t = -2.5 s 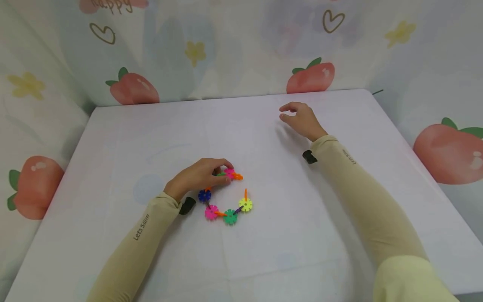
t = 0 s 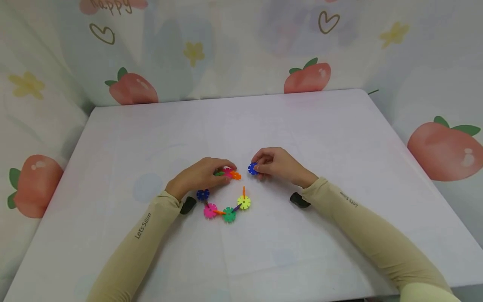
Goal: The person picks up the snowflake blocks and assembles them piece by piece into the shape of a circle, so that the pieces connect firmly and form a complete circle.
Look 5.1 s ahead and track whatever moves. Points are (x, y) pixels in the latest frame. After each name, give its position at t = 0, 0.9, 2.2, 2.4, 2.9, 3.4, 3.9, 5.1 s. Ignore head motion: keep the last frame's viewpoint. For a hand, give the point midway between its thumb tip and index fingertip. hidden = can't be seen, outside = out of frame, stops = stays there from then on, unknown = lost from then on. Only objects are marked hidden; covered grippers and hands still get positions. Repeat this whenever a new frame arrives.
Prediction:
dark blue snowflake block: (254, 169) (246, 180) (239, 181) (238, 180) (236, 179) (236, 180) stops
left hand: (242, 175) (241, 177) (241, 197) (246, 201) (246, 199) (245, 198) (248, 197) (203, 186)
right hand: (262, 167) (255, 178) (249, 178) (248, 177) (248, 177) (249, 178) stops

